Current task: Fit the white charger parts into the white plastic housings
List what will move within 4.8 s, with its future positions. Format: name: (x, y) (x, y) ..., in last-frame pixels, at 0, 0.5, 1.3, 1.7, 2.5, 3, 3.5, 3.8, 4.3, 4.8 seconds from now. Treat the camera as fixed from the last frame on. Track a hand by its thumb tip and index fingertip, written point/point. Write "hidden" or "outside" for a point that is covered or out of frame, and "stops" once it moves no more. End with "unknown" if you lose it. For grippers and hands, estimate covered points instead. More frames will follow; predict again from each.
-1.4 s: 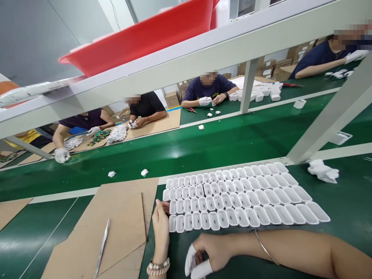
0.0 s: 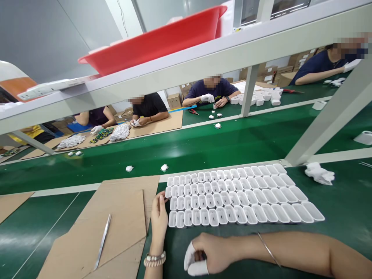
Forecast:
white plastic housing: (169, 191) (169, 191) (168, 191) (160, 196) (165, 197) (185, 197) (187, 194) (190, 194) (195, 197) (197, 197)
white charger part: (164, 167) (164, 167) (164, 167) (164, 167) (202, 202) (207, 198) (204, 195) (205, 195) (207, 200) (206, 199)
left hand: (162, 197)/(165, 193) (166, 198)/(166, 191) (168, 201)/(170, 195) (163, 201)/(164, 201) (151, 190)/(170, 182) (175, 181)/(188, 184) (183, 177)/(191, 184) (188, 177)/(195, 183) (199, 178)/(200, 185) (202, 176)/(203, 187)
right hand: outside (298, 152)/(282, 152) unknown

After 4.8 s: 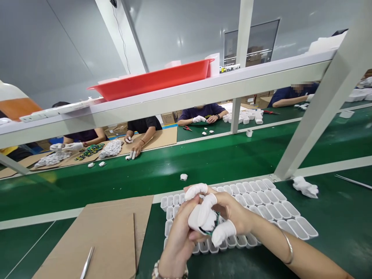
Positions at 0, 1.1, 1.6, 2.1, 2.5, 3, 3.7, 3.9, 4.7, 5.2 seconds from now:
white plastic housing: (197, 219) (186, 211) (192, 212) (195, 211) (208, 153) (207, 169) (218, 169) stops
white charger part: (208, 221) (193, 209) (194, 212) (196, 212) (208, 152) (208, 167) (218, 167) stops
white plastic housing: (164, 202) (164, 202) (164, 202) (164, 202) (164, 202) (164, 203) (163, 213) (172, 224) (172, 243) (175, 237)
white charger part: (184, 177) (184, 177) (184, 177) (184, 177) (184, 177) (208, 172) (233, 167) (216, 192) (199, 246) (199, 239)
left hand: (201, 196)/(202, 208) (180, 193)/(187, 201) (186, 194)/(192, 203) (195, 193)/(197, 202) (156, 208)/(157, 196) (165, 210)/(169, 198) (169, 216)/(165, 197) (175, 229)/(173, 202) (169, 227)/(171, 239) (177, 217)/(175, 235)
right hand: (226, 264)/(200, 230) (202, 216)/(193, 211) (200, 227)/(191, 213) (196, 221)/(193, 214) (204, 160)/(202, 150) (209, 166)/(209, 161) (226, 164)/(228, 162) (212, 192)/(212, 175) (207, 263)/(201, 230) (205, 255)/(198, 221)

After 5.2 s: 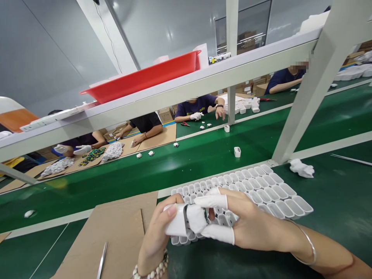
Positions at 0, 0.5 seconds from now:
left hand: (177, 204)/(178, 220) (181, 198)/(182, 217)
right hand: (204, 233)/(195, 205) (208, 225)/(193, 201)

